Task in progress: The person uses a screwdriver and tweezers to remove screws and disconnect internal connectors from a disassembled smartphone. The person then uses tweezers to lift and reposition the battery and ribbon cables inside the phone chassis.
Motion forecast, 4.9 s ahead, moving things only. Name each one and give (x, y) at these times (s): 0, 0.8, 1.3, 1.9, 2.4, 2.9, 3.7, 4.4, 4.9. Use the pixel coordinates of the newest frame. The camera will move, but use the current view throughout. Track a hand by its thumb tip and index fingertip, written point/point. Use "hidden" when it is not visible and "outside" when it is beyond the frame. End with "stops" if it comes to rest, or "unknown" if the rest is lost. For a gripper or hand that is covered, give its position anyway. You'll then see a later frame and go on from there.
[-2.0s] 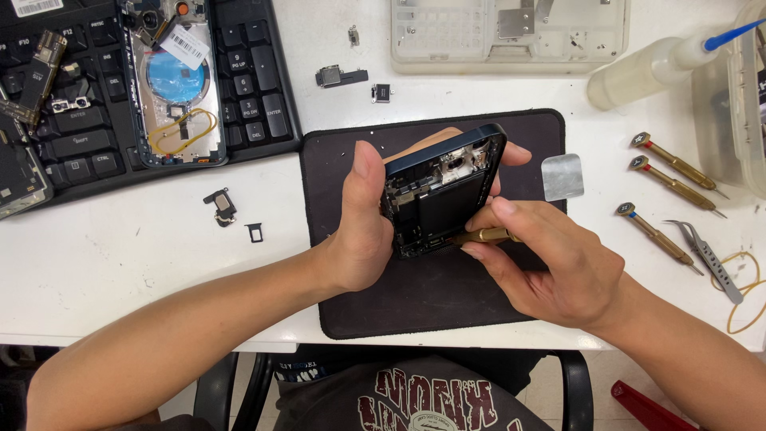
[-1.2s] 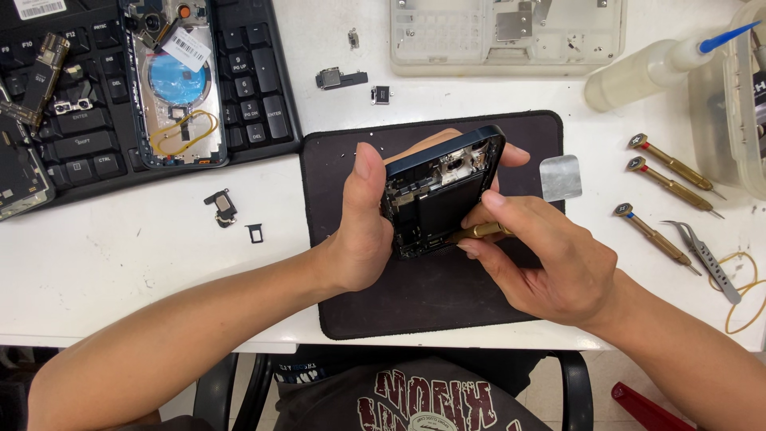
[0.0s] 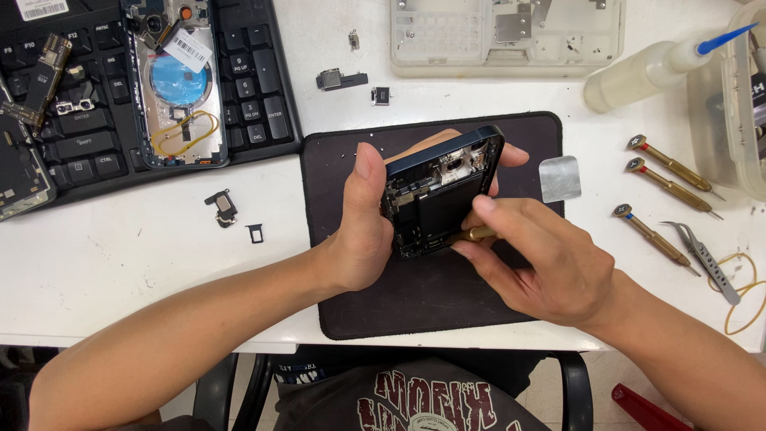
open smartphone chassis with battery: (439, 192) (438, 188) (441, 188) (437, 188) (425, 185) (308, 209) (392, 221) (412, 206) (412, 207)
brass precision screwdriver: (481, 232) (474, 227) (474, 234) (479, 237) (570, 225) (524, 183) (575, 225) (441, 252) (429, 255)
left hand: (355, 144)/(509, 164) (353, 143)/(506, 163) (360, 142)/(507, 163) (353, 136)/(508, 158) (333, 111)/(491, 145) (144, 149)/(372, 168) (307, 144)/(463, 180) (341, 138)/(480, 181) (335, 146)/(483, 177)
right hand: (458, 245)/(484, 195) (452, 239)/(470, 187) (460, 243)/(468, 201) (463, 247)/(478, 199) (542, 235)/(608, 174) (519, 194)/(515, 163) (555, 224)/(570, 161) (422, 267)/(425, 212) (405, 273)/(408, 217)

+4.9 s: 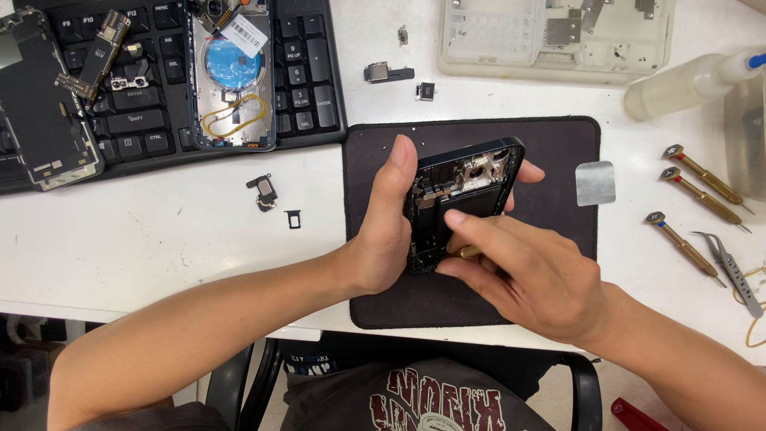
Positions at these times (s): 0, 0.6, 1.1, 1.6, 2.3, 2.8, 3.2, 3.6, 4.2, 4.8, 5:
open smartphone chassis with battery: (458, 204) (460, 206) (457, 205) (456, 204) (451, 202) (448, 198) (449, 198) (336, 203) (333, 274) (308, 275) (309, 275)
brass precision screwdriver: (470, 251) (462, 252) (456, 252) (458, 249) (456, 251) (453, 254) (473, 238) (621, 213) (581, 190) (548, 172) (539, 167)
left hand: (394, 138)/(526, 179) (395, 141)/(495, 165) (398, 145)/(528, 183) (394, 136)/(524, 184) (391, 131)/(522, 176) (384, 126)/(512, 177) (384, 127)/(520, 170) (189, 135)/(394, 161) (208, 212)/(373, 228) (166, 230)/(343, 232) (167, 228)/(344, 233)
right hand: (442, 269)/(456, 213) (443, 264)/(428, 219) (442, 264)/(434, 212) (451, 258)/(436, 209) (450, 268)/(440, 209) (447, 276)/(444, 210) (476, 255)/(479, 179) (618, 211)/(657, 164) (529, 194)/(497, 147) (534, 191)/(499, 137) (503, 171)/(502, 136)

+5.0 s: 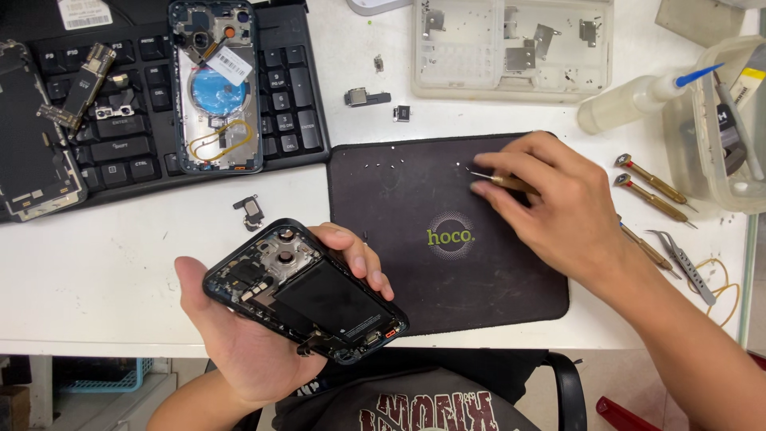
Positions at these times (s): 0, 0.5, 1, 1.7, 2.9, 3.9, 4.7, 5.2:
open smartphone chassis with battery: (306, 292) (297, 294) (293, 289) (301, 289) (394, 270) (416, 276) (425, 284) (459, 239)
brass precision screwdriver: (512, 183) (492, 177) (483, 174) (479, 157) (542, 306) (602, 267) (607, 254) (598, 259)
left hand: (163, 253)/(340, 250) (149, 257)/(329, 243) (143, 258)/(326, 243) (159, 248)/(336, 244) (314, 205)/(441, 220) (348, 205)/(468, 223) (354, 263)/(426, 211) (452, 166)/(468, 167)
right hand: (481, 188)/(479, 156) (472, 175)/(471, 164) (464, 176)/(466, 162) (461, 158)/(448, 143) (523, 298)/(530, 281) (587, 258)/(597, 246) (596, 250)/(610, 234) (617, 257)/(635, 245)

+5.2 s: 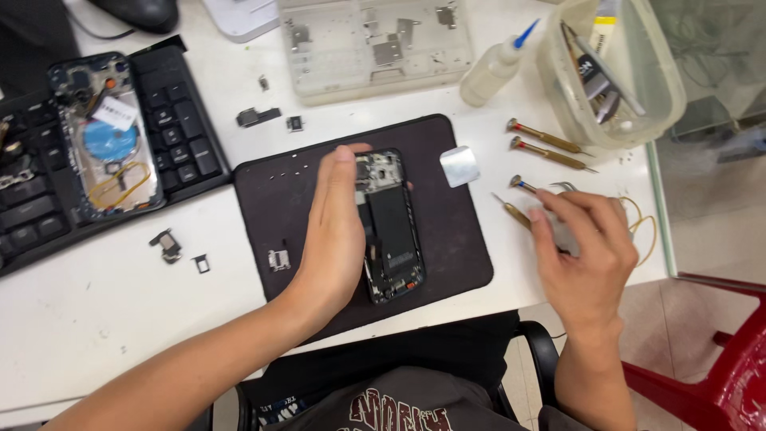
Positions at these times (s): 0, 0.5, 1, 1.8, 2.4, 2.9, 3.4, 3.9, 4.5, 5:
open smartphone chassis with battery: (388, 225) (412, 218) (402, 217) stops
brass precision screwdriver: (519, 217) (525, 238) stops
curved metal tweezers: (589, 208) (602, 219) (592, 213) (491, 296) (482, 302) stops
left hand: (343, 156)/(374, 155) (428, 242)/(373, 155) (397, 321)/(403, 288) (396, 300)/(411, 269) (397, 302)/(409, 270) (400, 304)/(410, 276) (397, 306)/(409, 274) (398, 307)/(409, 277) stops
right hand: (533, 211)/(542, 195) (593, 211)/(597, 200) (586, 213)/(596, 193) (491, 295)/(475, 271) (484, 294)/(471, 277) (480, 298)/(468, 278) stops

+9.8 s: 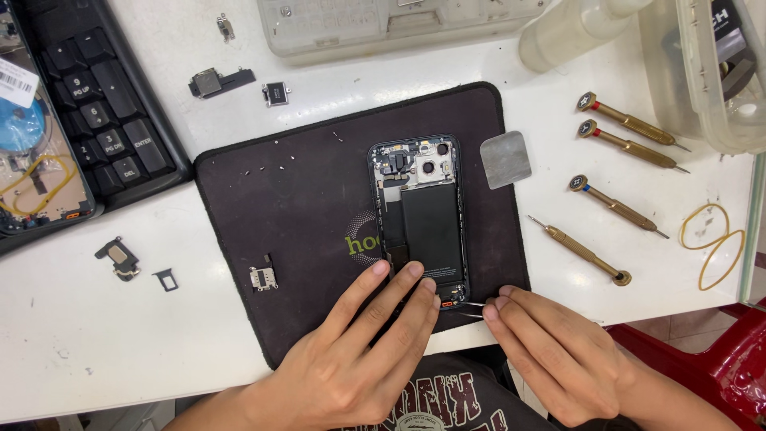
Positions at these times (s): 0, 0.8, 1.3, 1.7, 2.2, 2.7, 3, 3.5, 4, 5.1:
open smartphone chassis with battery: (419, 223) (419, 223) (419, 223) (419, 223) (419, 223) (419, 223) (419, 223) (427, 245) (397, 291) (421, 309)
curved metal tweezers: (503, 312) (504, 312) (510, 311) (548, 299) (537, 297) (511, 297) (552, 304) (580, 316) (522, 308) (508, 289)
left hand: (410, 357)/(426, 307) (410, 353)/(428, 307) (412, 344)/(428, 306) (397, 303)/(375, 248) (408, 296)/(411, 273) (413, 306)/(420, 264) (364, 294)/(427, 242) (409, 260)/(450, 218) (444, 316)/(363, 261) (399, 326)/(417, 278)
right hand: (506, 320)/(495, 302) (513, 327)/(496, 300) (513, 318)/(505, 301) (524, 295)/(532, 279) (512, 293)/(514, 278) (492, 291)/(499, 277) (527, 299)/(540, 276) (559, 324)/(572, 297) (502, 308)/(507, 280) (484, 300)/(482, 268)

